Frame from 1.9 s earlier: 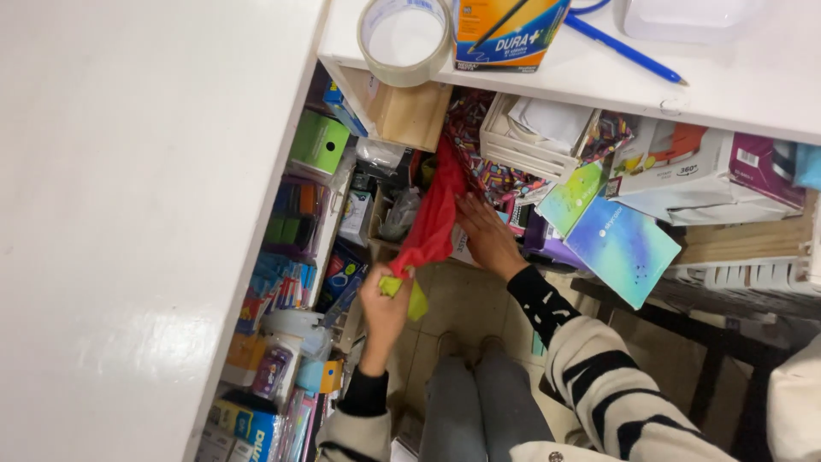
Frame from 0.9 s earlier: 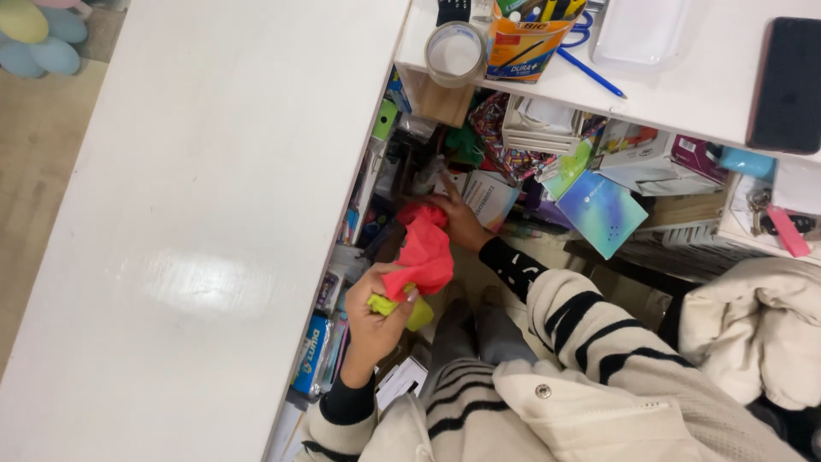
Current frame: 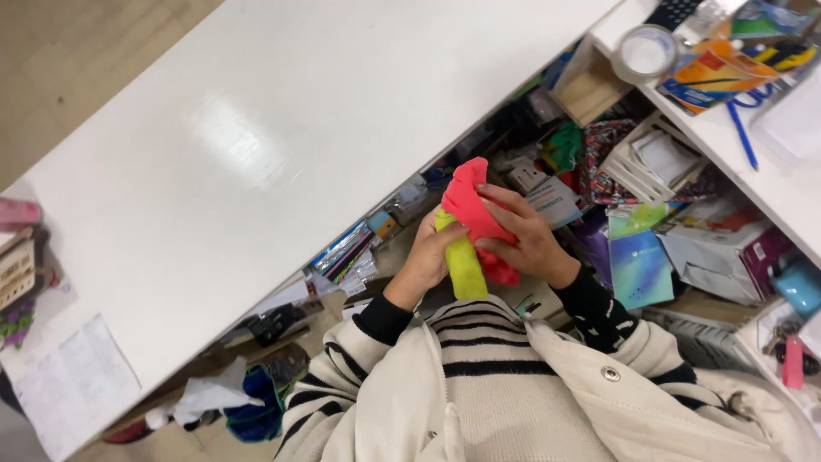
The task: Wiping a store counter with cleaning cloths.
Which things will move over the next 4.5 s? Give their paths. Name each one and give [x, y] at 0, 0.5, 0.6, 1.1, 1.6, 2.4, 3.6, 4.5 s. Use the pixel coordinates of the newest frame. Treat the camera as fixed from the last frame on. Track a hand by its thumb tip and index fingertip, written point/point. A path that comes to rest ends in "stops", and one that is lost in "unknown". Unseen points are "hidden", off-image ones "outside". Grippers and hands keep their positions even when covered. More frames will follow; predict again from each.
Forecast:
red cloth: [477, 216] [440, 168] [417, 198] [411, 187] [393, 143] [421, 210] [391, 174] [291, 64]
small lime-green cloth: [460, 257] [393, 285] [393, 281] [373, 255] [349, 255] [351, 269] [354, 264] [358, 264]
left hand: [462, 226]/[463, 200] [390, 246]/[386, 247] [386, 237]/[386, 237] [356, 225]/[364, 211] [336, 232]/[330, 219] [326, 255]/[312, 242] [325, 257]/[316, 246] [330, 251]/[321, 240]
right hand: [479, 245]/[478, 205] [399, 173]/[381, 158] [387, 203]/[363, 194] [380, 214]/[354, 199] [359, 163]/[336, 148] [387, 241]/[356, 231] [393, 152]/[361, 109] [283, 69]/[275, 56]

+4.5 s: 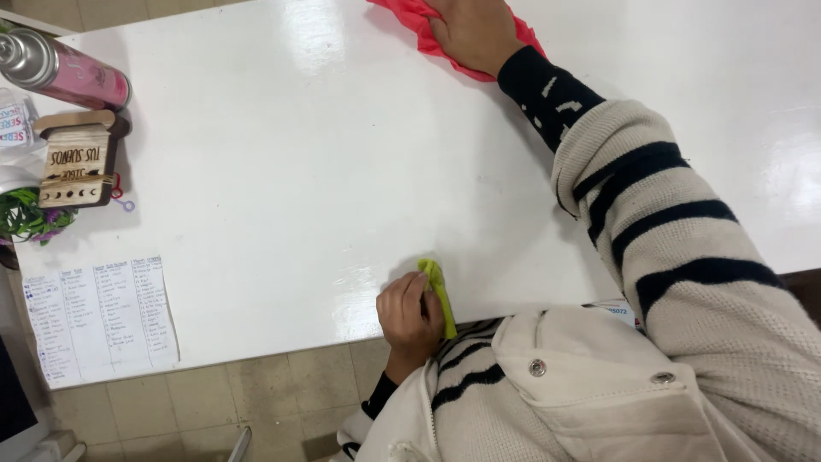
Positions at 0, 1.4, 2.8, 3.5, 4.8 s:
red cloth: [449, 28] [491, 83] hidden [569, 236] [530, 65]
small lime-green cloth: [437, 295] [401, 263] [452, 213] stops
left hand: [428, 288]/[425, 278] [367, 272]/[375, 244] unknown
right hand: [438, 33]/[430, 6] [491, 96]/[481, 56] unknown

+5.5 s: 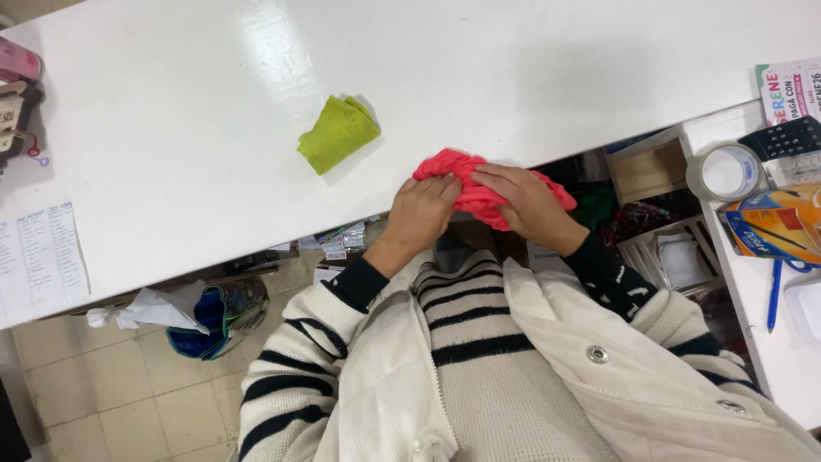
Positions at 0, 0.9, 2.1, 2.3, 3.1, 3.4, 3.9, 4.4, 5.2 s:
red cloth: [480, 189] [460, 175] [469, 217] [459, 220] [500, 225] [491, 200] [499, 215] [520, 163] [545, 184]
left hand: [450, 203]/[455, 176] [454, 196]/[469, 171] [454, 210]/[458, 193] [433, 200]/[446, 197] [479, 233]/[499, 198] [467, 205]/[474, 183] [488, 217]/[490, 187] [506, 192]/[533, 161] [534, 180]/[538, 162]
right hand: [498, 200]/[475, 169] [448, 235]/[464, 143] [462, 244]/[485, 193] [459, 263]/[465, 212] [503, 229]/[510, 199] [510, 223]/[513, 206] [520, 211]/[525, 193] [528, 170]/[529, 165] [543, 196]/[559, 168]

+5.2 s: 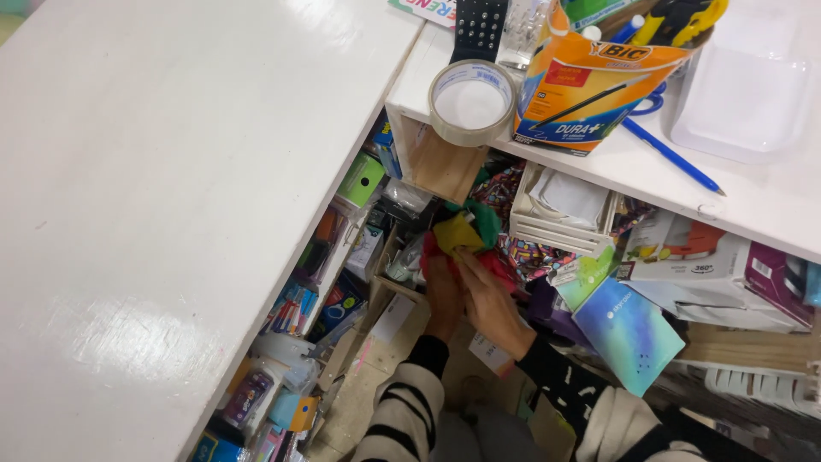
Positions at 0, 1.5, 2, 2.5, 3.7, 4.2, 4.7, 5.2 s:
red cloth: [472, 267] [510, 340] stops
small lime-green cloth: outside outside outside outside [270, 347] [312, 286] [280, 302] [260, 297]
large mustard-yellow cloth: [457, 235] outside outside outside outside outside outside outside
left hand: [460, 270]/[448, 252] outside outside outside [45, 399]/outside outside outside/[113, 458] outside/[215, 406]
right hand: [471, 294]/[457, 258] outside outside outside [243, 392]/[232, 345] [288, 327]/[288, 275] [268, 350]/[253, 297] [260, 346]/[248, 289]

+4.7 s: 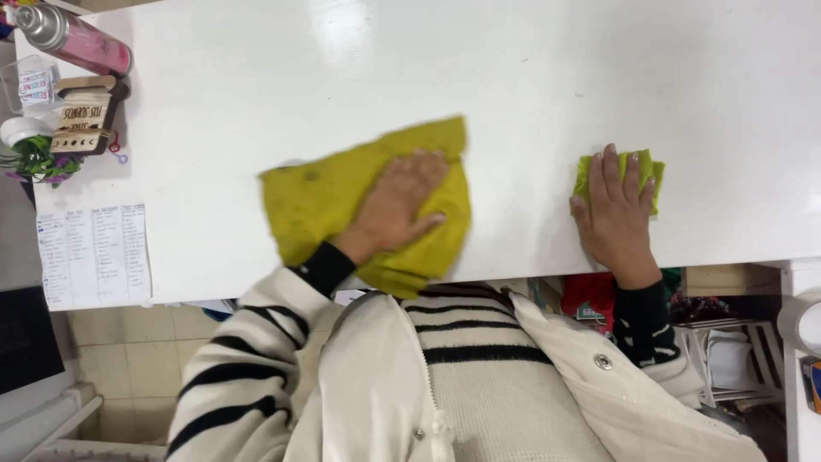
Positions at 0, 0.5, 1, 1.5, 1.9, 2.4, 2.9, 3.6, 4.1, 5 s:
small lime-green cloth: [618, 182] [626, 171] [630, 175] [671, 146] [642, 132] stops
large mustard-yellow cloth: [375, 205] [448, 225] [421, 39] [375, 204] [401, 82] [443, 262] [448, 321] [449, 139] [445, 49] [473, 257]
left hand: [449, 208]/[447, 156] [519, 247]/[531, 195] [507, 11]/outside [451, 211]/[454, 157] [490, 55]/[475, 7] [527, 308]/[548, 281] [418, 330]/[423, 303] [448, 174]/[453, 125] [446, 36]/[438, 46] [455, 250]/[463, 221]
right hand: [578, 197]/[599, 157] [581, 191]/[608, 152] [586, 189]/[616, 150] [626, 158]/[642, 120] [578, 202]/[601, 159] [518, 255]/[508, 206] [514, 314]/[484, 300] [456, 172]/[460, 121] [464, 69]/[476, 47] [452, 313]/[467, 252]

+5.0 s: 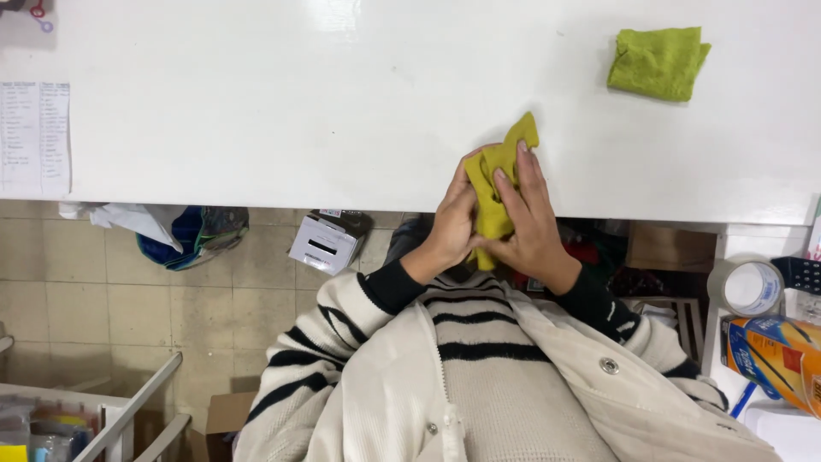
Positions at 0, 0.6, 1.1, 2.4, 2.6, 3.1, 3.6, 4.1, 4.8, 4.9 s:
large mustard-yellow cloth: [498, 190] [484, 12] [504, 9] [529, 53] outside outside [601, 51] [599, 176] [550, 213] [544, 206]
left hand: [475, 186]/[485, 157] [494, 224]/[482, 170] [486, 218]/[479, 174] [495, 219]/[504, 193] [495, 226]/[507, 200] [470, 216]/[474, 189] [481, 223]/[478, 180] [472, 221]/[469, 172] [522, 228]/[528, 173] [518, 215]/[519, 174]
right hand: [472, 244]/[500, 174] [452, 44]/[441, 2] [467, 32]/outside [493, 74]/[481, 35] [448, 1]/outside [504, 18]/outside [558, 72]/[558, 27] [567, 206]/[564, 158] [553, 220]/[551, 179] [569, 199]/[582, 146]

